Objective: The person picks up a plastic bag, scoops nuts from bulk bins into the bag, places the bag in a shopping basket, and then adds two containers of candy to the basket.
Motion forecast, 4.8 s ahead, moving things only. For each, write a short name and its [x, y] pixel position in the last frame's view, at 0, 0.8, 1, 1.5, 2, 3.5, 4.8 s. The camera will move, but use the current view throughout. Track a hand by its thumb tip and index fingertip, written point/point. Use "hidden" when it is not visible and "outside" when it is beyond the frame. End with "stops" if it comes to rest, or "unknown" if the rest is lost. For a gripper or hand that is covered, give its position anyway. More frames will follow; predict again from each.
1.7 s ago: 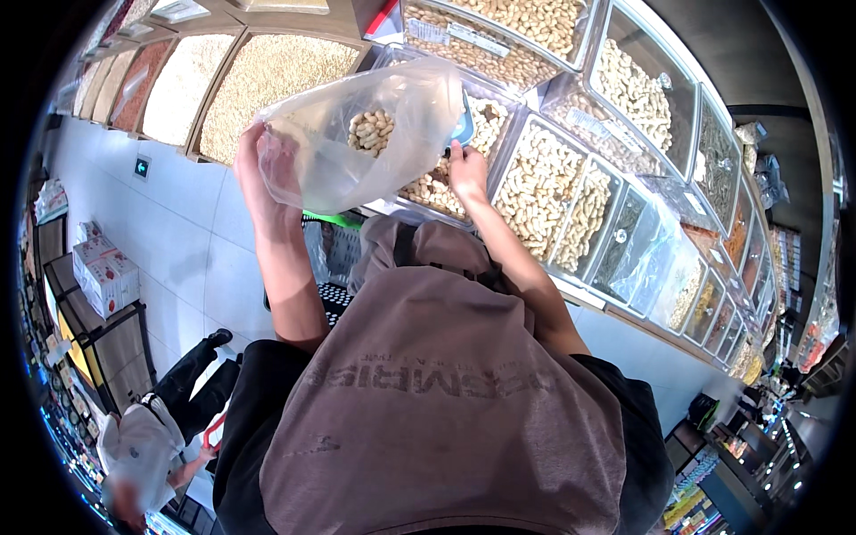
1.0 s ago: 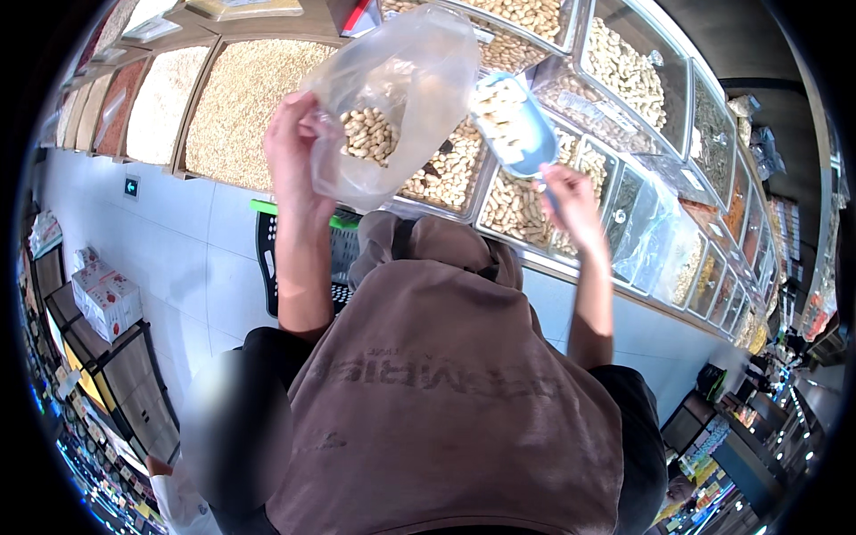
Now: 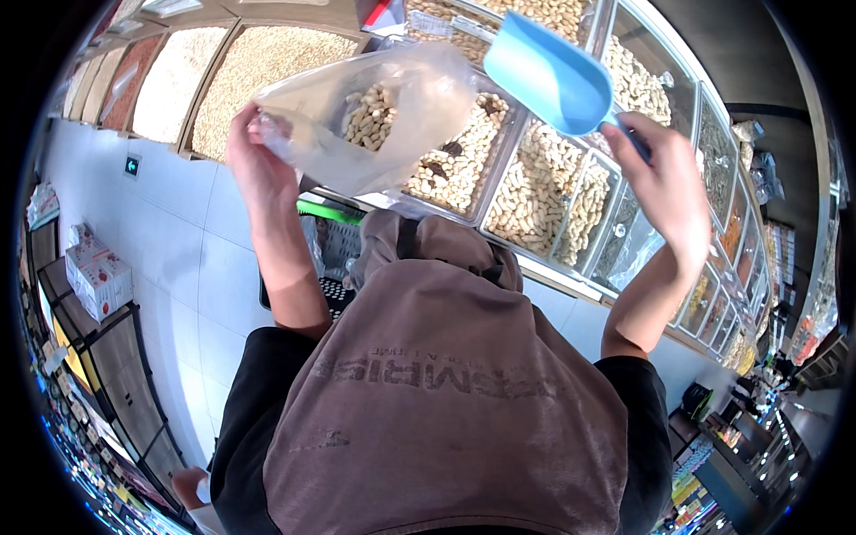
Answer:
clear plastic bag of peanuts: [368, 118] [366, 115] [365, 116] [366, 119] [377, 113] [391, 103] [359, 202]
light blue plastic scoop: [552, 78] [494, 119] [457, 179] [488, 131] [466, 167] [535, 99] [543, 170]
left hand: [250, 106]/[262, 105] [255, 96]/[271, 93] [262, 96]/[282, 94] [256, 107]/[272, 103] [280, 105]/[293, 105] [361, 107]/[359, 104] [119, 323]/[151, 305]
right hand: [605, 131]/[606, 131] [518, 158]/[529, 163] [501, 189]/[509, 186] [519, 163]/[532, 167] [475, 186]/[484, 192] [579, 175]/[569, 188] [537, 228]/[557, 203]

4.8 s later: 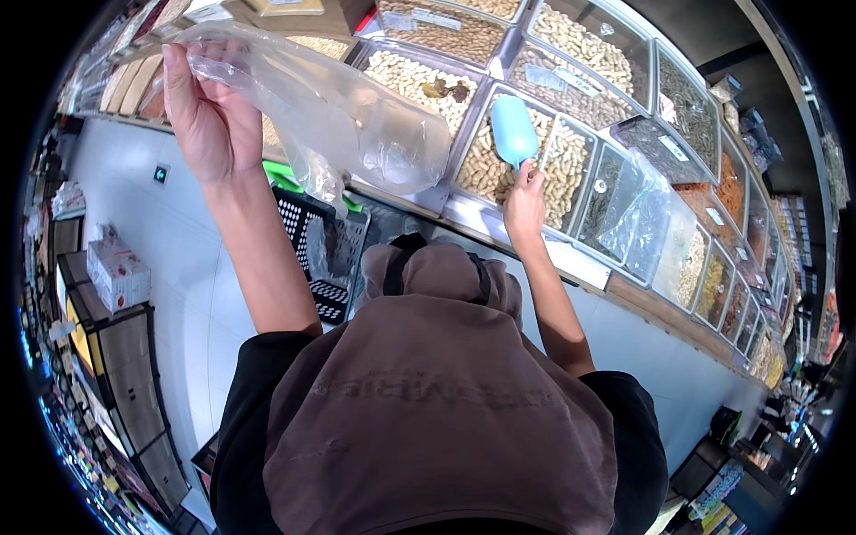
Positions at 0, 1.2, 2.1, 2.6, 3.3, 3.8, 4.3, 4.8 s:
clear plastic bag of peanuts: [328, 118] [316, 298] [321, 242] [356, 259] [349, 247] stops
left hand: [165, 61]/[185, 57] [305, 339]/[281, 314] [326, 260]/[329, 263] [368, 271]/[370, 270] [368, 255]/[370, 257] [359, 214]/[365, 214] [382, 249]/[387, 251] [410, 250]/[418, 249]
right hand: [517, 191]/[532, 164] [325, 290]/[316, 285] [314, 246]/[320, 244] [362, 250]/[362, 251] [374, 249]/[376, 247] [449, 254]/[453, 256] [451, 254]/[448, 251] [436, 234]/[437, 240]

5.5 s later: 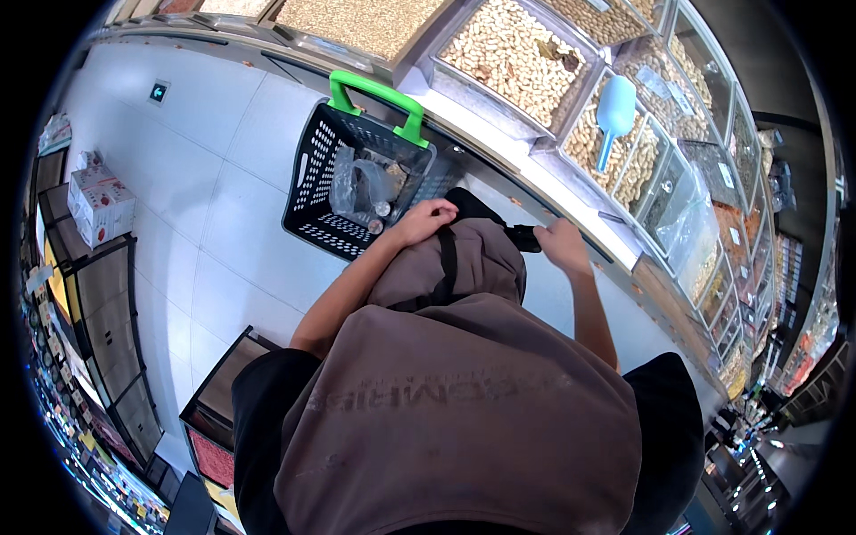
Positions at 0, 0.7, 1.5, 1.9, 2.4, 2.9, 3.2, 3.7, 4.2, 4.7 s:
black plastic lens cover: [524, 238] [492, 331] [404, 251] [378, 226] [375, 223] [375, 239] [383, 219] [548, 177] hidden hidden
left hand: [454, 220]/[460, 213] [422, 429]/[409, 245] unknown
right hand: [537, 230]/[547, 242] [581, 312]/[549, 234] [456, 160]/[473, 157] [440, 152]/[456, 149] [427, 149]/[443, 143] [427, 157]/[441, 147] [452, 169]/[464, 152] [548, 274]/[561, 206] [515, 255]/[521, 245] [522, 304]/[516, 281]

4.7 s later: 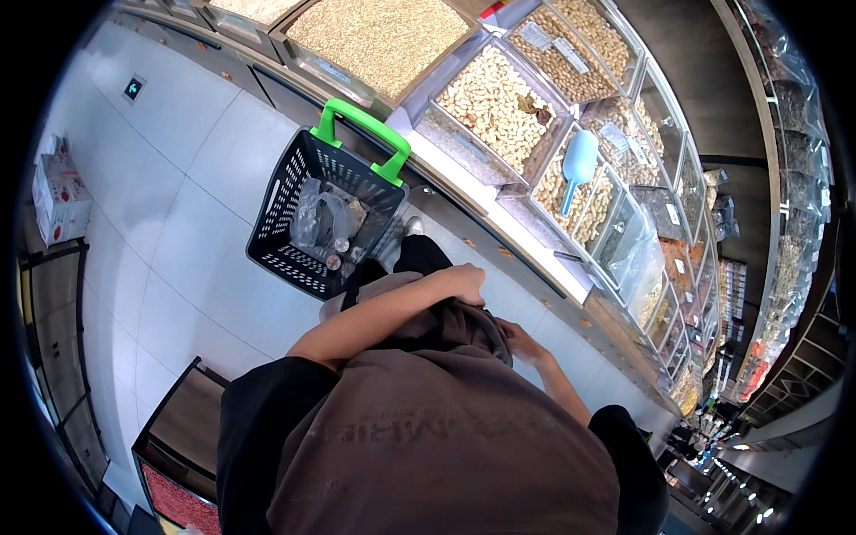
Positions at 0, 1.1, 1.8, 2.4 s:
black shopping basket with green handle: [326, 214] [326, 214] [313, 215] [278, 236]
left hand: [481, 301]/[470, 290] [457, 225]/[449, 231] [404, 168]/[382, 166] [364, 280]/[353, 257]
right hand: [489, 338]/[481, 318] [463, 268]/[454, 267] [421, 165]/[412, 148] [362, 231]/[350, 227]

